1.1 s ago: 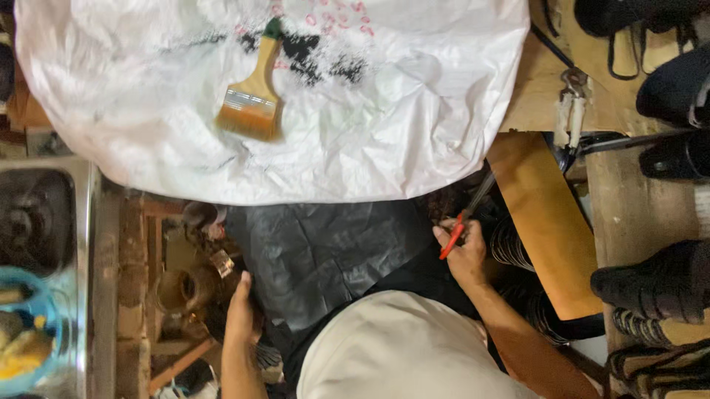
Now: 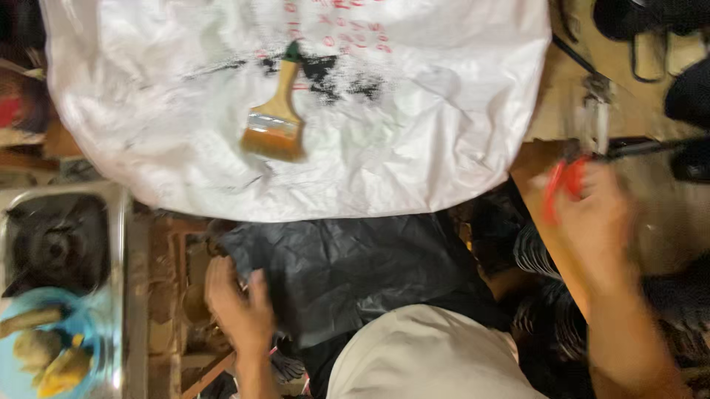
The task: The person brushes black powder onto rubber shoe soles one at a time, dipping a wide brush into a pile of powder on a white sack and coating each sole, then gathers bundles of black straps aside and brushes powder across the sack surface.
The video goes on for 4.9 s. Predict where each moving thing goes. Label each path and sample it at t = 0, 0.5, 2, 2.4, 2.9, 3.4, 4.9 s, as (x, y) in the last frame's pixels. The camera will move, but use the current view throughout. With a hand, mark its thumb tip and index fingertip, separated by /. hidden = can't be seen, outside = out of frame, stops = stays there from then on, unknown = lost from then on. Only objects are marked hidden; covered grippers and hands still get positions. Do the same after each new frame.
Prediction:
red-handled scissors: (568, 177) (583, 95) (556, 107) stops
wide wooden-handled paintbrush: (278, 109) (278, 109) (254, 108) (301, 58) (304, 5) (548, 91) (185, 74)
left hand: (260, 273)/(228, 260) (297, 264)/(274, 247) (265, 198)/(272, 182) (268, 198)/(276, 183) (287, 199)/(297, 187) (299, 201)/(296, 185) (334, 195)/(333, 176)
right hand: (542, 189)/(570, 181) (570, 103)/(590, 91) (253, 125)/(263, 111) (294, 75)/(299, 65) (296, 13)/(306, 6) (548, 78)/(573, 54) (174, 73)/(196, 77)

